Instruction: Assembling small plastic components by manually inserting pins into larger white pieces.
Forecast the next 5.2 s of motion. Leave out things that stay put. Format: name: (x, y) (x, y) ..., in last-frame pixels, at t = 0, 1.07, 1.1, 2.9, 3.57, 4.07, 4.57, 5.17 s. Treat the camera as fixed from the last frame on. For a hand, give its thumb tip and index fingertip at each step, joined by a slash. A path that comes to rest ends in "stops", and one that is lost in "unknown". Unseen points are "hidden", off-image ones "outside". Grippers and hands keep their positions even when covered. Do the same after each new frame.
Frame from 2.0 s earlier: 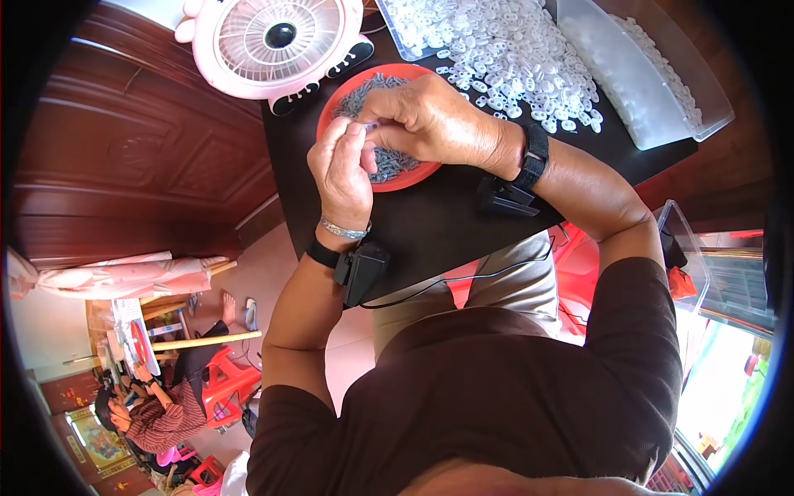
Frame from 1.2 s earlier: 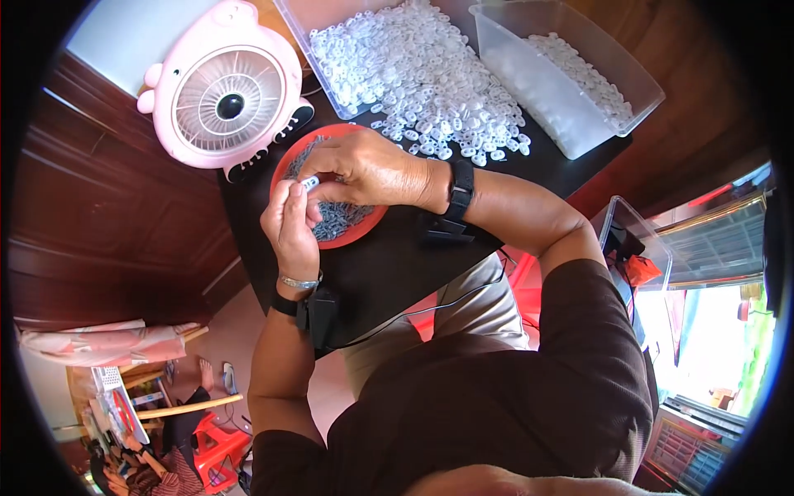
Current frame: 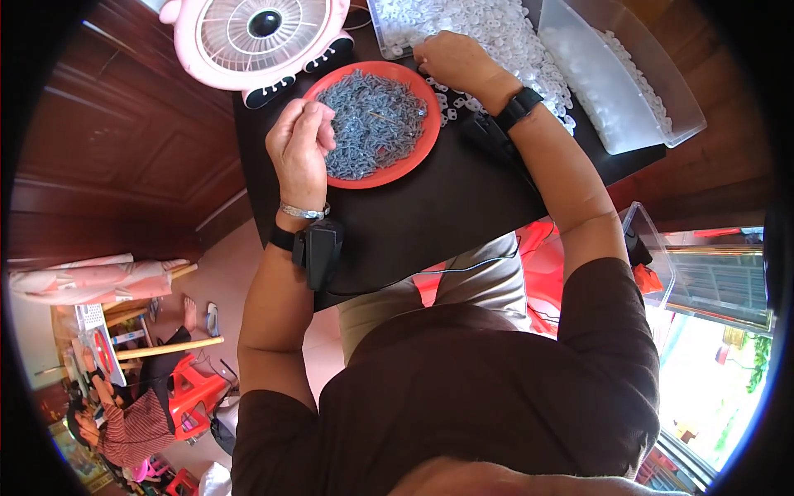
small white plastic piece: hidden (347, 112) (346, 111) (312, 110) stops
thin toothpick-like stick: hidden hidden hidden hidden (387, 105) (375, 89) (375, 89) (360, 102)
left hand: (312, 105)/(331, 115) (341, 104)/(364, 115) (339, 104)/(361, 114) (300, 106)/(311, 113) unknown
right hand: (425, 63)/(425, 60) (361, 109)/(345, 98) (361, 108)/(346, 97) (382, 114)/(377, 107) (376, 88)/(369, 86) (390, 71)/(385, 64) (394, 83)/(391, 74) (387, 98)/(387, 92)

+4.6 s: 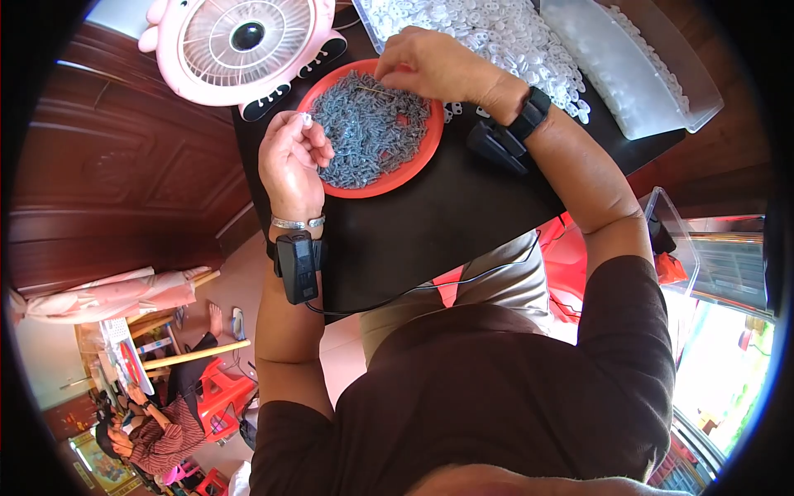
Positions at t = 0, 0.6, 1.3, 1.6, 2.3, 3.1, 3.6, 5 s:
small white plastic piece: (306, 120) (310, 121) (320, 118) (302, 118) (307, 111) (339, 112) stops
thin toothpick-like stick: (371, 88) (357, 104) (341, 124) (332, 119) hidden hidden hidden hidden
left hand: (294, 116)/(305, 123) (300, 118)/(309, 123) (306, 117)/(321, 117) (290, 117)/(305, 115) (297, 113)/(310, 116) (340, 115)/(347, 123) (343, 117)/(351, 131) (338, 116)/(343, 127)
right hand: (392, 80)/(387, 71) (387, 96)/(387, 90) (371, 113)/(365, 105) (368, 113)/(358, 101) (382, 138)/(374, 124) (356, 115)/(350, 110) (351, 90)/(348, 97) (353, 100)/(354, 102)

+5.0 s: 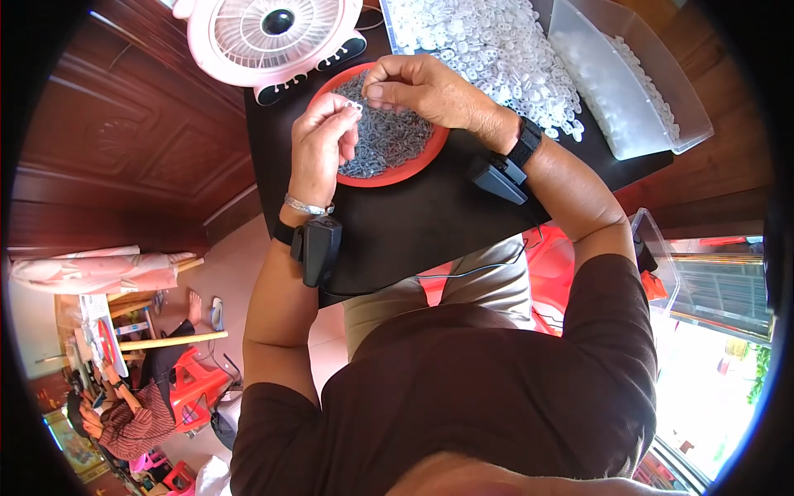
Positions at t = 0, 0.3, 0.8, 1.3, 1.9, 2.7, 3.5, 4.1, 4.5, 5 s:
left hand: (353, 108)/(357, 120) (362, 112)/(364, 125) (362, 113)/(364, 127) (366, 116)/(369, 131) (356, 112)/(362, 129) (349, 107)/(357, 118) (348, 110)/(360, 117) (335, 112)/(346, 124) (348, 108)/(356, 117) (345, 109)/(356, 118)
right hand: (370, 96)/(369, 98) (367, 99)/(365, 101) (371, 105)/(367, 101) (368, 109)/(376, 103) (424, 43)/(424, 41) (442, 61)/(445, 52) (370, 96)/(368, 94) (365, 115)/(358, 107) (371, 92)/(360, 90) (370, 84)/(363, 93)

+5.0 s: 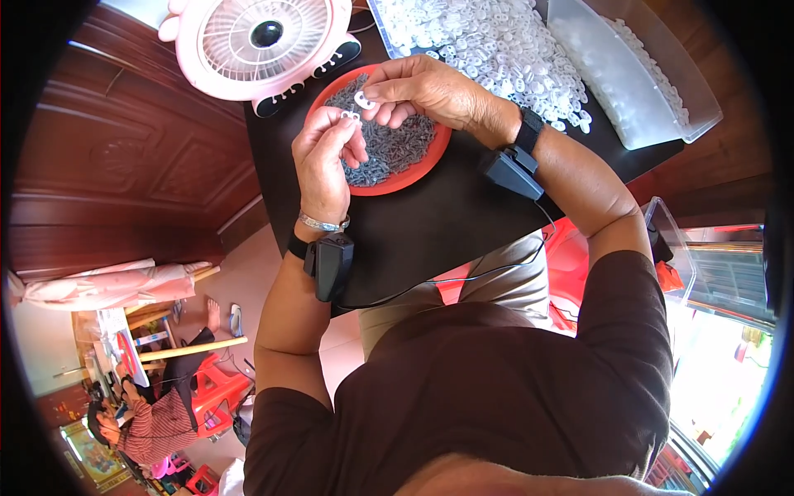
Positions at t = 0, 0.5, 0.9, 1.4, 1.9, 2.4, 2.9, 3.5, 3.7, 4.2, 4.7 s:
small white plastic piece: (363, 99) (364, 97) (361, 102) (360, 104) (355, 109) (360, 117) (361, 117) hidden hidden hidden hidden
left hand: (344, 116)/(356, 125) (352, 117)/(358, 127) (358, 121)/(362, 130) (357, 121)/(362, 130) (350, 118)/(360, 124) (349, 116)/(365, 121) (346, 114)/(364, 126) (337, 115)/(359, 125) (342, 111)/(360, 123) (337, 112)/(355, 123) (294, 109)/(298, 103)
right hand: (367, 88)/(361, 98) (368, 91)/(360, 92) (369, 101)/(359, 96) (367, 104)/(359, 99) (363, 131)/(354, 110) (364, 141)/(354, 114) (363, 138)/(352, 116) (377, 82)/(375, 65) outside (461, 56)/(458, 56) (427, 87)/(424, 77)

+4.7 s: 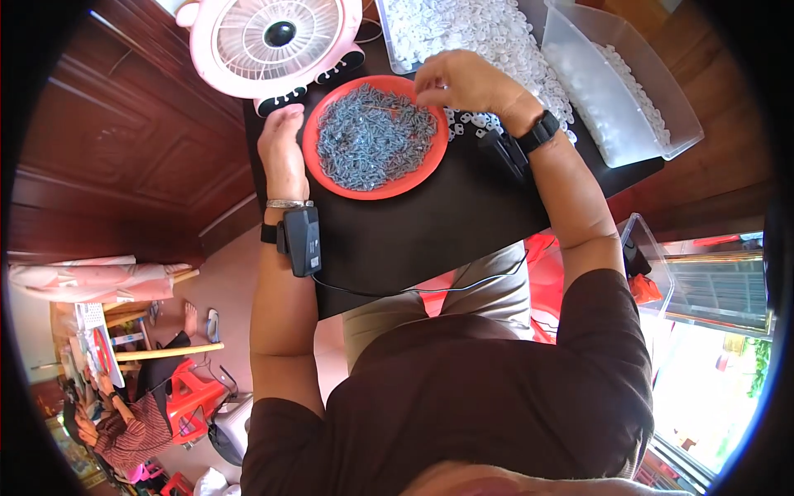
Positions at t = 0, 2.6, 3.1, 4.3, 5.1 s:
left hand: (296, 111)/(301, 106) (346, 116)/(358, 123) (346, 115)/(358, 122) (372, 123)/(382, 125) (350, 116)/(362, 128)
right hand: (425, 101)/(422, 91) (455, 76)/(453, 74) (438, 81)/(438, 77) (375, 107)/(363, 102) (369, 124)/(364, 118)

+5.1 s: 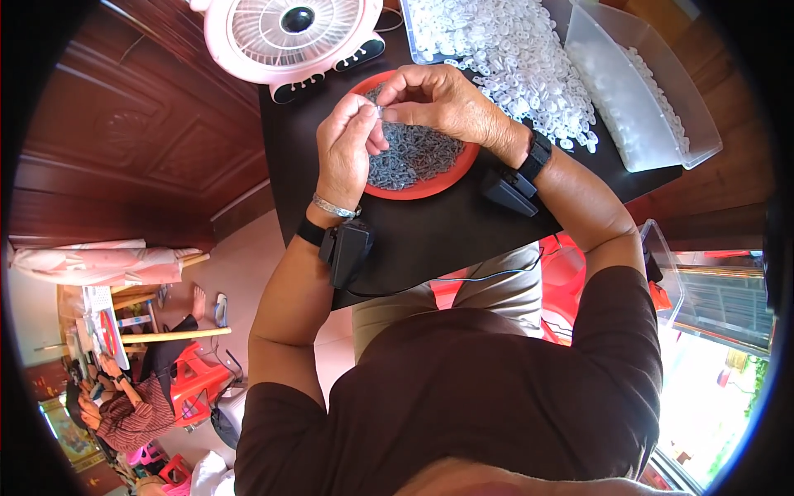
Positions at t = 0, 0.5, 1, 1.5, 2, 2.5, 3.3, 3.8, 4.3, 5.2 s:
small white plastic piece: (378, 110) (371, 103) (369, 104) (374, 109) (382, 114) (390, 117) (395, 122) (382, 115) stops
left hand: (369, 105)/(381, 118) (370, 102)/(378, 109) (366, 103)/(374, 115) (369, 108)/(376, 118) (379, 113)/(384, 124) (386, 116)/(387, 129) (394, 123)/(393, 134) (376, 114)/(381, 126) stops
right hand: (389, 115)/(384, 108) (400, 124)/(398, 114) (414, 141)/(414, 132) (407, 125)/(407, 120) (400, 106)/(397, 102) (399, 111)/(399, 107) (399, 114)/(405, 111) (455, 51)/(454, 48) (459, 67)/(459, 62) (401, 97)/(390, 92)

